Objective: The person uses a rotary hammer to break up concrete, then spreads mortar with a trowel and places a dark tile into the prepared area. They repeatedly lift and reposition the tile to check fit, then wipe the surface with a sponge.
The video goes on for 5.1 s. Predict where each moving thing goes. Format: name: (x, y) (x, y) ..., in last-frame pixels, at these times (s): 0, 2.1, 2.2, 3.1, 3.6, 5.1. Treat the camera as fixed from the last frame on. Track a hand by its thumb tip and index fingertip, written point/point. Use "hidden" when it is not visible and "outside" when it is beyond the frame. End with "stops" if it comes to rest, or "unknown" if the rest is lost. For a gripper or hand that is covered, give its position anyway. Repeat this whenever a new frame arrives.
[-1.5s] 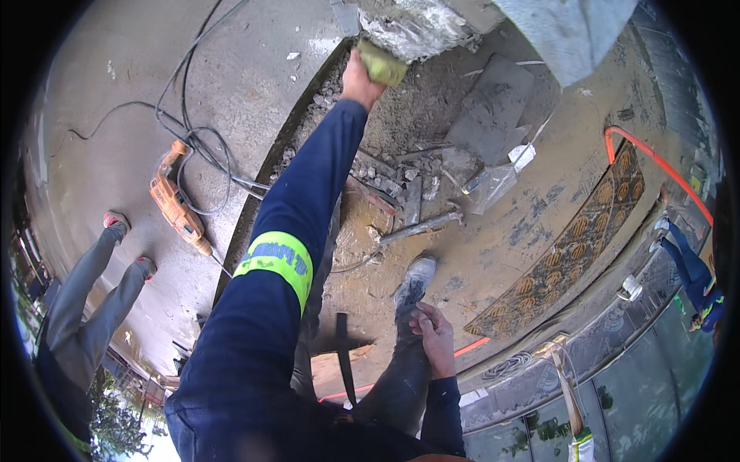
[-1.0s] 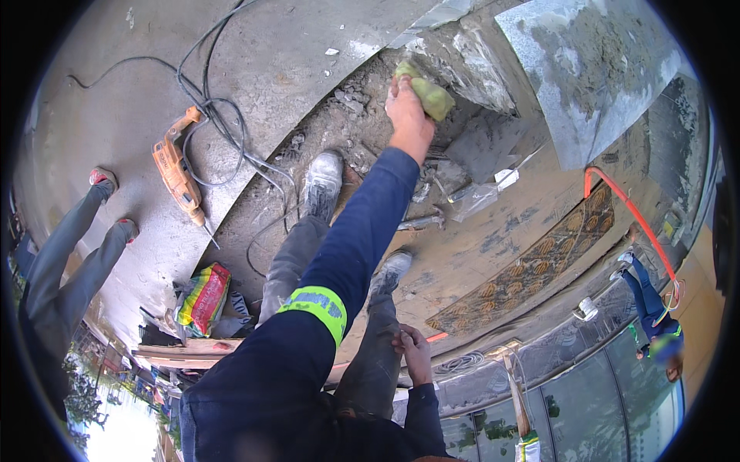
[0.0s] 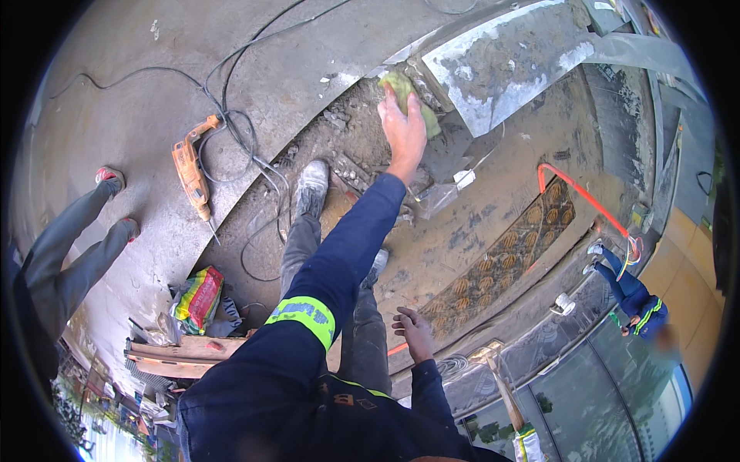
yellow-green sponge: (412, 102) (292, 163) (283, 170) (265, 195) (261, 207) (181, 245)
long grey tile strip: (354, 171) (354, 171) (354, 171) (354, 171) (354, 171) (336, 186)
left hand: (417, 98)/(392, 85) (307, 171)/(304, 156) (295, 179)/(290, 165) (274, 207)/(267, 193) (272, 217)/(264, 205) (293, 180)/(293, 167)
right hand: (403, 316)/(398, 309) (371, 204)/(379, 197) (362, 196)/(369, 184) (342, 209)/(349, 198) (373, 190)/(386, 179) (330, 205)/(346, 196)

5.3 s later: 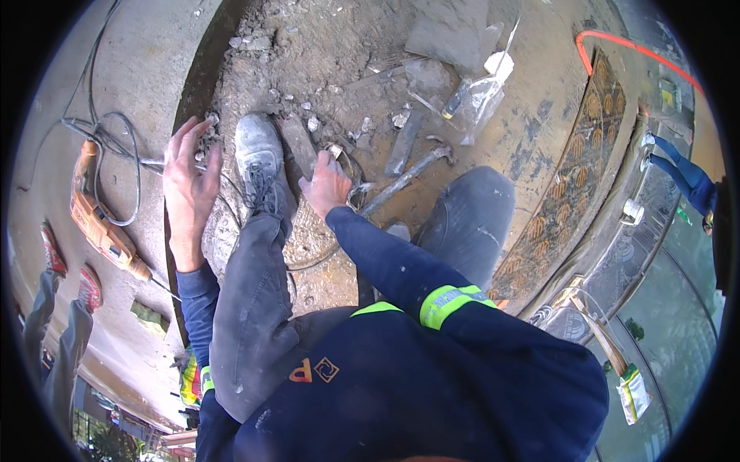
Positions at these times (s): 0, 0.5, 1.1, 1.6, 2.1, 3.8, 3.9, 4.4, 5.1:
long grey tile strip: (301, 146) (386, 102) (409, 65) (497, 130) (511, 151) (508, 163) stops
reddish-brown flat strip: (310, 147) (310, 147) (310, 147) (310, 147) (310, 147) (346, 123) (324, 99) stops
blue-grey tile strip: (404, 142) (404, 142) (404, 142) (404, 142) (404, 142) (321, 133) (321, 108) stops
large dark grey tile: (451, 31) (451, 31) (451, 31) (451, 31) (451, 31) (451, 31) (451, 31) (468, 20) outside
dark power cable: (154, 164) (154, 164) (154, 164) (154, 164) (181, 165) (182, 200) stops
left hand: (215, 146)/(208, 121) (316, 104)/(317, 86) (291, 156)/(283, 137) (205, 339)/(198, 327) (255, 200)/(249, 188) (227, 262)/(214, 251) (226, 264)/(213, 254) (229, 266)/(215, 254) (255, 316)/(244, 310)
right hand: (303, 182)/(322, 157) (378, 137)/(398, 125) (395, 108)/(405, 89) (480, 139)/(490, 141) (486, 149)/(496, 146) (339, 103)/(362, 96) (343, 92)/(365, 86) (449, 41)/(448, 43) outside

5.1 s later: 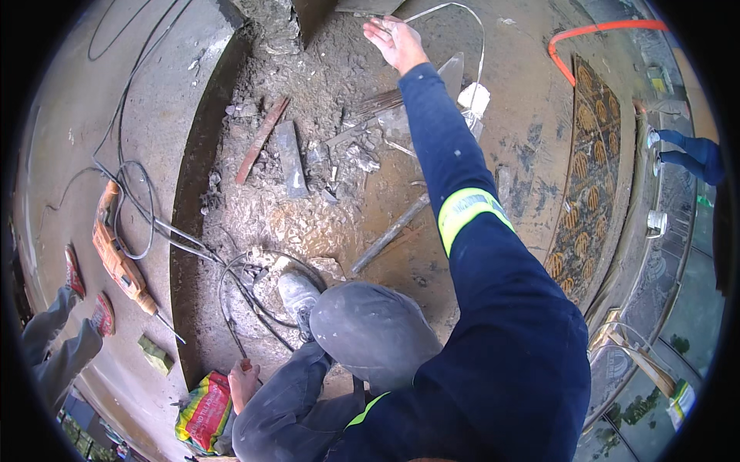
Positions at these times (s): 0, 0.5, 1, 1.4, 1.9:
large dark grey tile: (372, 10) (379, 4) outside stops
pointed steel trowel: (452, 83) (452, 83) (460, 111) (491, 96) (376, 64)
brown stick hand broom: (379, 105) (379, 105) (379, 105) (404, 93) (228, 165)
left hand: (255, 368)/(246, 362) (233, 301)/(228, 285) (363, 162)/(362, 155) (411, 96)/(403, 90) (208, 217)/(200, 207)
right hand: (385, 25)/(383, 17) (436, 96)/(429, 76) (431, 131)/(452, 134) (462, 138)/(463, 140) (362, 98)/(375, 96)

